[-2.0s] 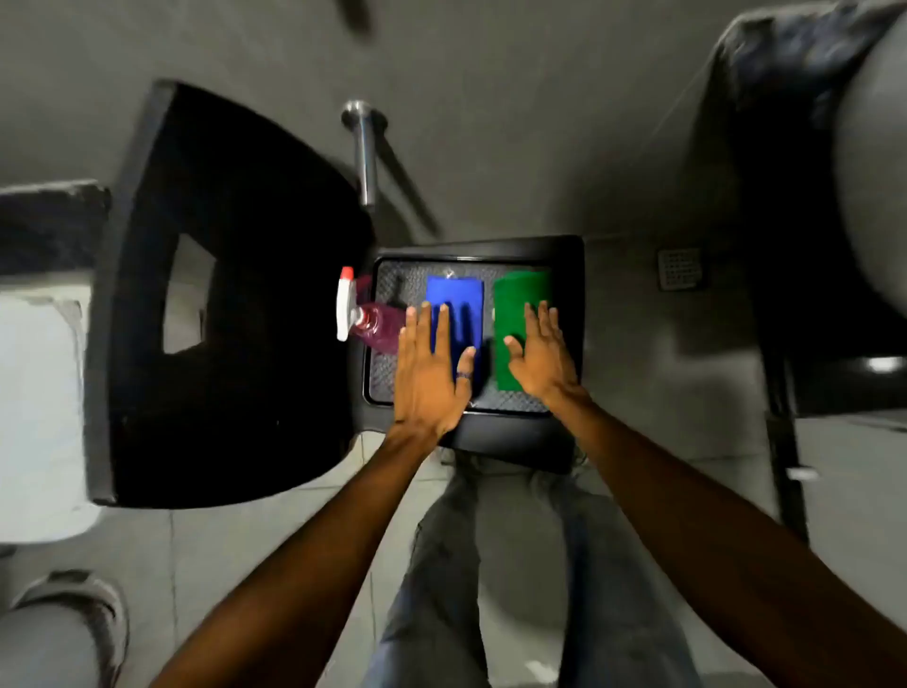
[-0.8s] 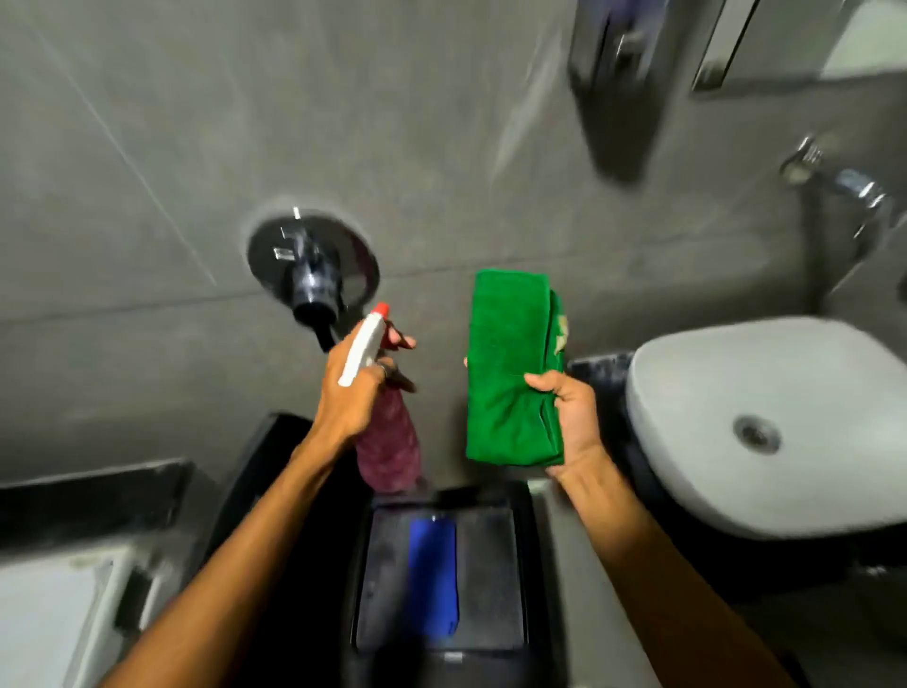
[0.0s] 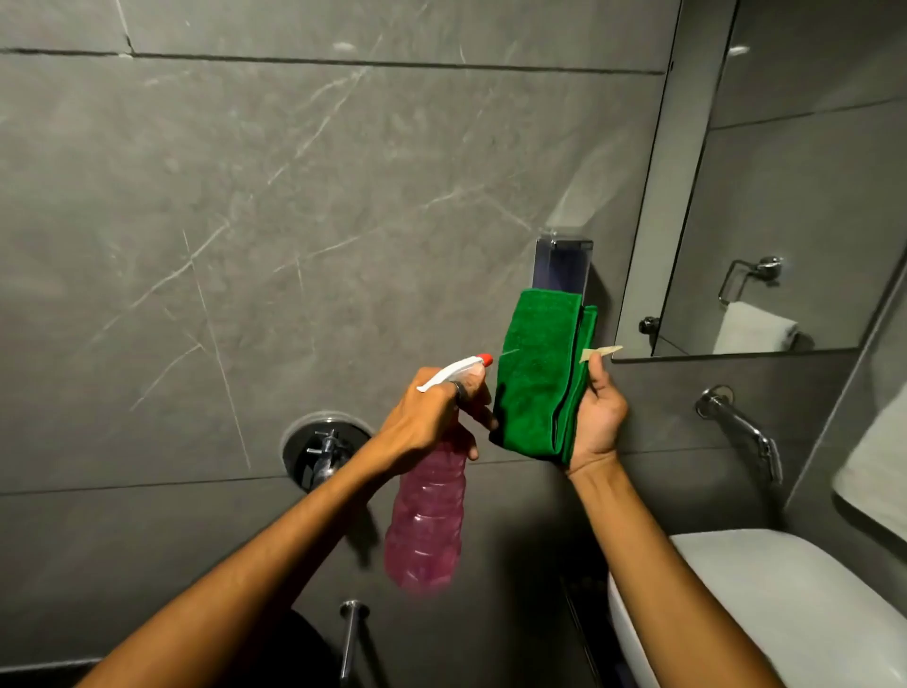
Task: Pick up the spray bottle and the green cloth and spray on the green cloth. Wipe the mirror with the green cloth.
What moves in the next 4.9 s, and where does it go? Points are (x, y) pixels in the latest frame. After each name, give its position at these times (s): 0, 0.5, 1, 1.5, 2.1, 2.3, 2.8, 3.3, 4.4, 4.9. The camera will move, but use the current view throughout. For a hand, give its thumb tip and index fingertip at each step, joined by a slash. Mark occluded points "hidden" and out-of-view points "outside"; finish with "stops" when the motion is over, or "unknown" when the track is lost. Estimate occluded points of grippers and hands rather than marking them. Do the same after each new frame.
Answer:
pink spray bottle: (429, 499) (412, 543) (376, 628) outside outside stops
green cloth: (543, 374) (544, 379) (535, 427) (501, 614) (488, 641) (528, 567) (741, 175) outside outside (699, 76)
left hand: (478, 375)/(489, 380) (459, 399)/(482, 420) (427, 508)/(439, 499) outside outside outside (579, 135)/(563, 90) (636, 14)/outside (647, 24)/outside (637, 88)/(631, 11)
right hand: (581, 355)/(549, 340) (584, 355)/(546, 340) (573, 406)/(543, 390) (538, 589)/(518, 582) (524, 620)/(490, 609) (561, 548)/(524, 529) (821, 149)/(773, 120) outside outside (668, 86)/(690, 26)

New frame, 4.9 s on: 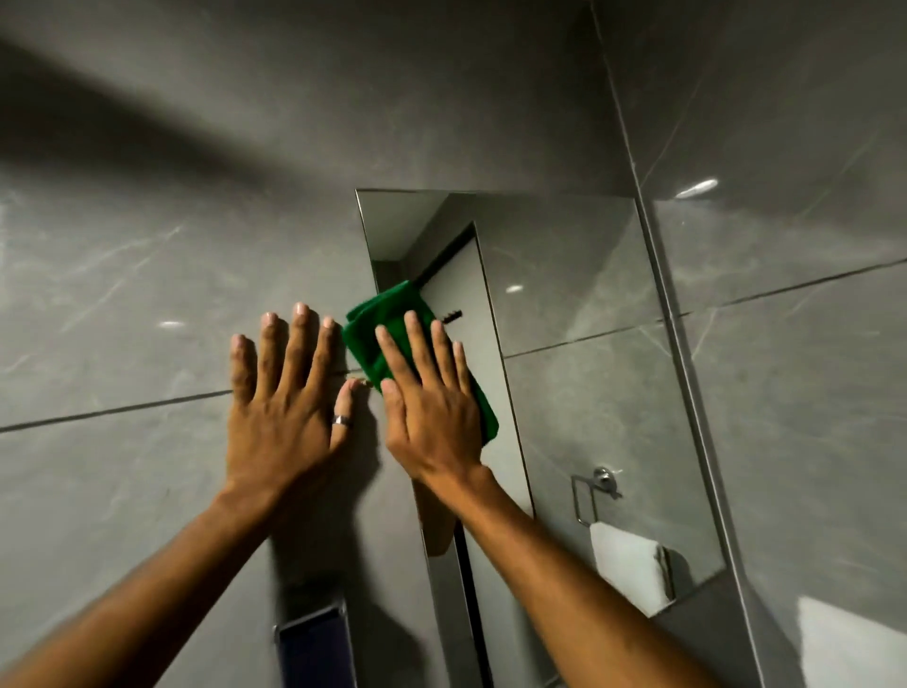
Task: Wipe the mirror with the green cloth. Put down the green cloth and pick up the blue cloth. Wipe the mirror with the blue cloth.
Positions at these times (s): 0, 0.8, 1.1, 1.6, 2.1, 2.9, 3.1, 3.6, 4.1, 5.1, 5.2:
green cloth: (419, 366) (626, 444) (475, 552) (669, 535) (566, 522) outside hidden hidden hidden hidden hidden
blue cloth: hidden hidden hidden hidden hidden hidden hidden hidden hidden outside (540, 683)
left hand: (355, 388)/(324, 322) (375, 454)/(352, 377) stops
right hand: (392, 379)/(391, 326) (611, 434)/(625, 417) (445, 570)/(456, 517) (647, 534)/(673, 515) (555, 532)/(565, 510) outside unknown

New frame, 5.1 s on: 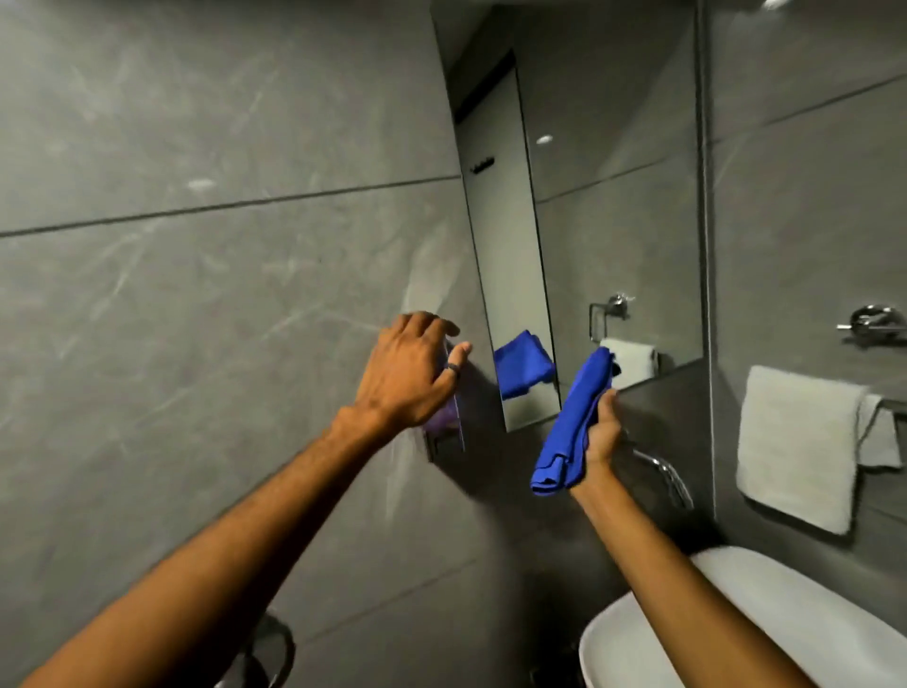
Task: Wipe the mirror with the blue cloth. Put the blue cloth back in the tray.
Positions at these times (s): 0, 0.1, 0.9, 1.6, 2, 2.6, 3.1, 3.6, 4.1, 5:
blue cloth: (572, 421) (564, 381) (671, 329) (502, 262) (664, 207) (464, 89) (671, 101) (484, 163) (491, 416) outside
left hand: (466, 348)/(450, 339) (461, 309)/(447, 287) (455, 265)/(448, 207) (444, 221)/(439, 170) (444, 175)/(440, 116) (439, 177)/(429, 126) (440, 178)/(432, 120) (441, 172)/(433, 125) (472, 448)/(482, 447) outside
right hand: (603, 388)/(579, 382) (582, 355)/(575, 335) (666, 311)/(683, 292) (484, 258)/(484, 216) (654, 184)/(672, 156) (433, 80)/(438, 26) (666, 66)/(684, 43) (480, 135)/(473, 117) (524, 358)/(466, 370) outside

